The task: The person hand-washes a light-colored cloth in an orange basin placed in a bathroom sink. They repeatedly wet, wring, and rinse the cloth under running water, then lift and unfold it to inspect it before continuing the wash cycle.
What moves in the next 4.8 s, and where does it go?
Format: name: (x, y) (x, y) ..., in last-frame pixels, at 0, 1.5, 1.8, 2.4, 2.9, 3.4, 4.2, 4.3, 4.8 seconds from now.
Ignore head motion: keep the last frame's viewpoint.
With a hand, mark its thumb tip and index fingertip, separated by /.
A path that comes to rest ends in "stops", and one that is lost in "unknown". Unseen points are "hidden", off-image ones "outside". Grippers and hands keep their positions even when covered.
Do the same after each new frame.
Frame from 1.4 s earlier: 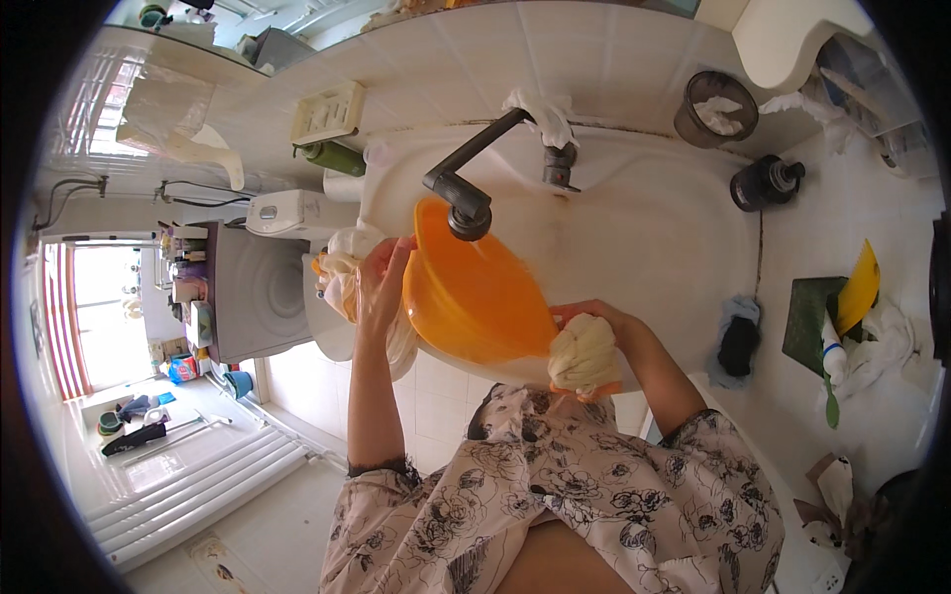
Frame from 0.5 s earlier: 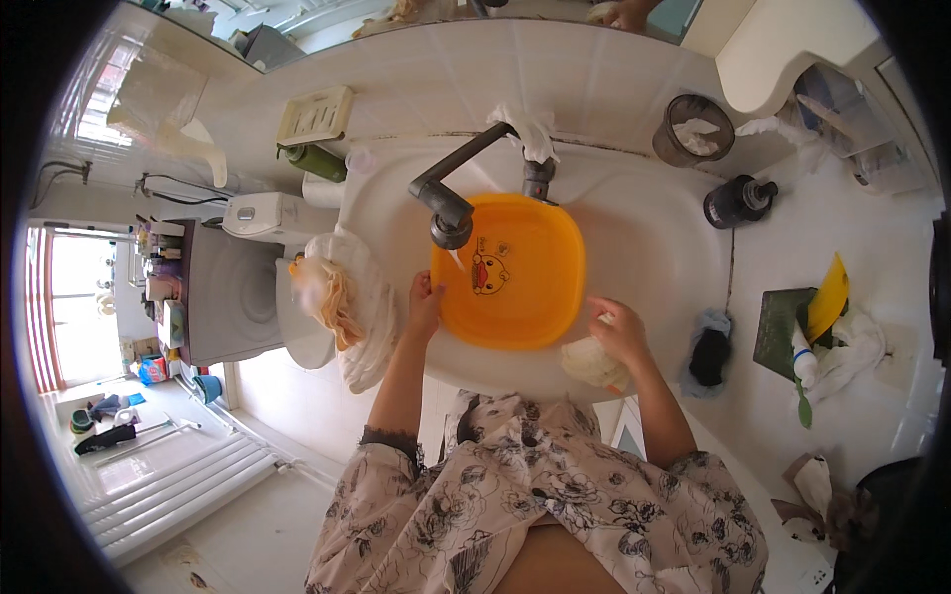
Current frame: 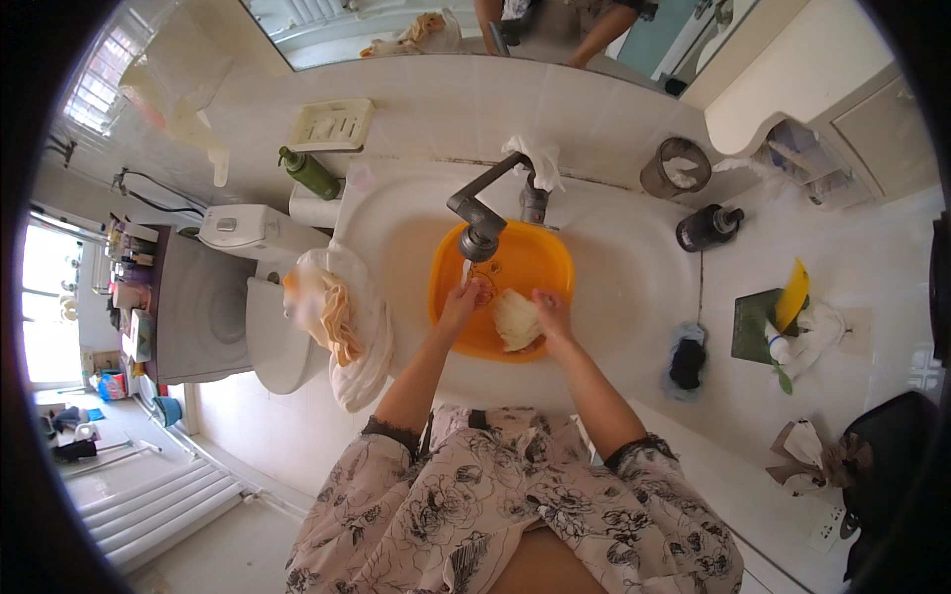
cream cloth with orange trim: (514, 318) (511, 317) (496, 312) (471, 299) (478, 303) (468, 292) (495, 294) (488, 294) (474, 296)
left hand: (474, 279)/(482, 282) (505, 321)/(495, 302) (481, 312)/(481, 304) (455, 334)/(461, 317) (470, 311)/(471, 277) (450, 250)/(467, 250) (485, 237)/(491, 249) (476, 237)/(483, 248) (461, 275)/(459, 241)
right hand: (534, 291)/(533, 293) (559, 227)/(556, 225) (559, 217)/(547, 220) (521, 255)/(526, 252) (470, 279)/(480, 259) (478, 284)/(487, 274) (534, 267)/(519, 270) (525, 267)/(512, 267) (486, 259)/(479, 248)

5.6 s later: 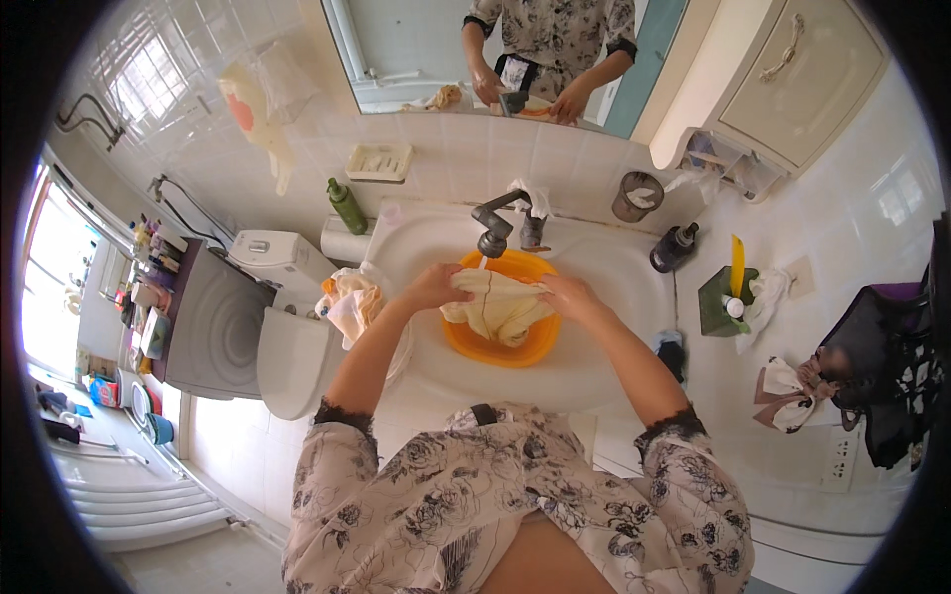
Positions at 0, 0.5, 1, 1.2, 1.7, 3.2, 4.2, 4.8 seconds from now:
cream cloth with orange trim: (498, 304) (520, 225) (516, 266) (520, 306) (507, 316) (504, 316) (504, 323) (510, 312)
left hand: (471, 296)/(468, 283) (460, 193)/(461, 176) (481, 240)/(472, 230) (493, 291)/(490, 272) (475, 334)/(469, 321) (463, 298)/(468, 296) (482, 311)/(474, 294) (466, 321)/(465, 307)
right hand: (541, 297)/(545, 287) (611, 169)/(611, 164) (594, 187)/(591, 181) (543, 258)/(541, 253) (539, 339)/(547, 331) (545, 304)/(539, 292) (495, 318)/(491, 301) (557, 275)/(552, 273)

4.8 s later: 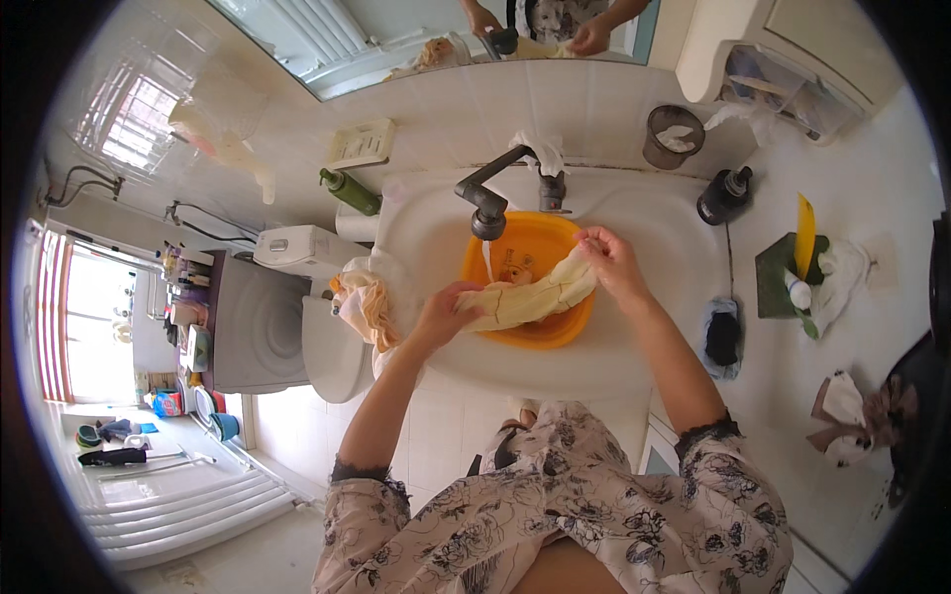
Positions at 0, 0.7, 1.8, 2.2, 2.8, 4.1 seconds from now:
cream cloth with orange trim: (528, 294) (508, 296) (543, 284) (526, 288) (493, 250) (517, 291)
left hand: (480, 308)/(480, 291) (441, 274)/(438, 246) (513, 277)/(502, 267) (502, 284)/(497, 277) (422, 275)/(416, 246) (484, 266)/(471, 265)
right hand: (579, 247)/(574, 243) (589, 240)/(574, 214) (521, 291)/(517, 271) (534, 264)/(532, 250) (565, 230)/(547, 218) (534, 289)/(536, 263)

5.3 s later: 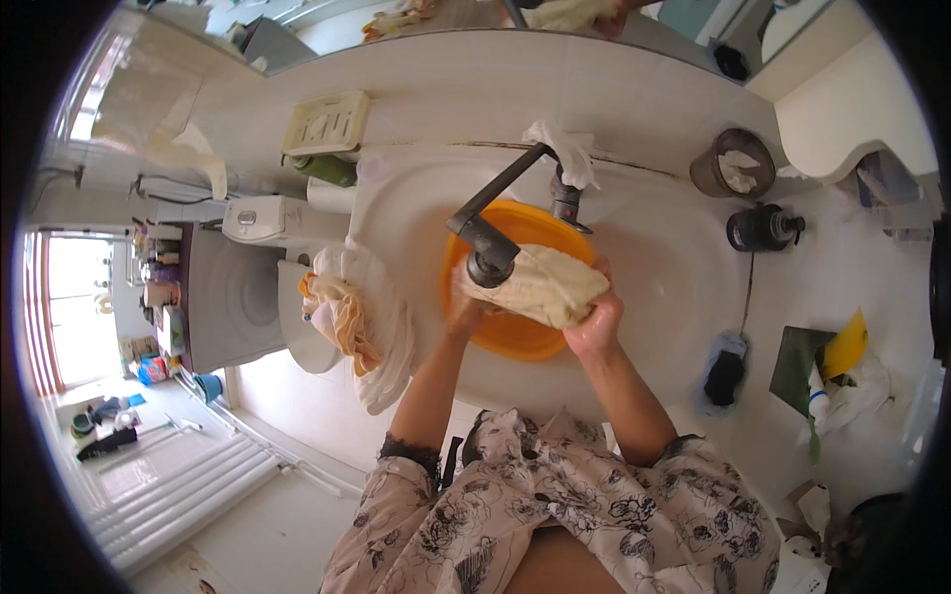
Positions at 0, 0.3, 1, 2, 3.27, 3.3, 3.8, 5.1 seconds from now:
cream cloth with orange trim: (538, 285) (491, 282) (505, 294) (504, 296) (523, 322) (523, 322) (511, 326) (493, 320)
left hand: (489, 271)/(490, 252) (487, 284)/(466, 252) (503, 312)/(498, 269) (489, 298)/(470, 271) (477, 287)/(516, 278) (482, 284)/(521, 279) (528, 301)/(531, 313) (532, 296)/(515, 282)
right hand: (577, 284)/(577, 274) (538, 256)/(502, 264) (508, 246)/(488, 254) (559, 235)/(558, 227) (535, 328)/(533, 321) (531, 341)/(527, 334) (494, 390)/(498, 380) (480, 369)/(493, 354)

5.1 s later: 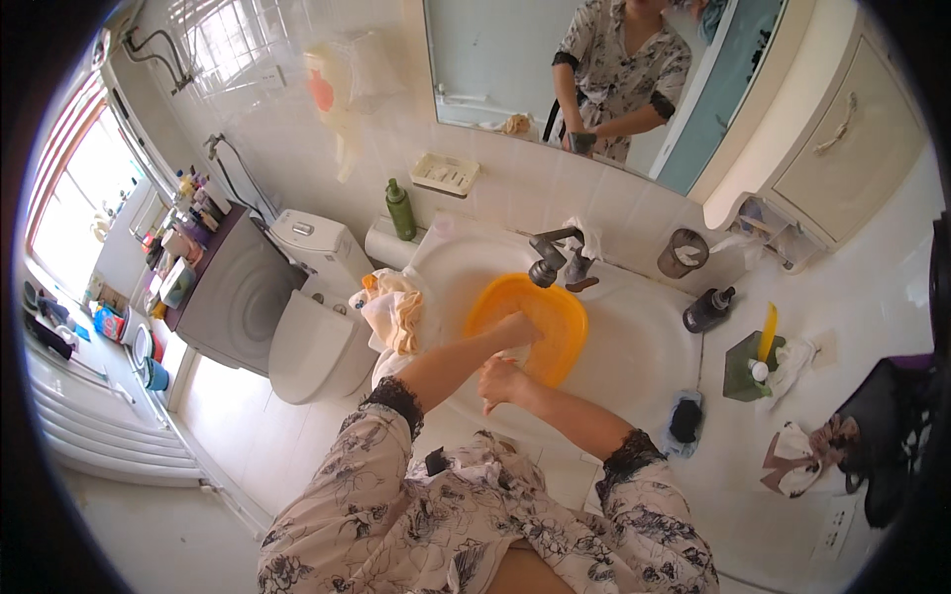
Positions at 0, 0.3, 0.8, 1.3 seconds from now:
cream cloth with orange trim: (507, 358) (510, 361) (524, 344) (494, 363)
left hand: (542, 341)/(528, 335) (543, 336)/(532, 331) (549, 305)/(540, 310) (428, 303)/(483, 322)
right hand: (487, 398)/(500, 388) (478, 391)/(487, 387) (490, 374)/(490, 362) (535, 382)/(555, 332)

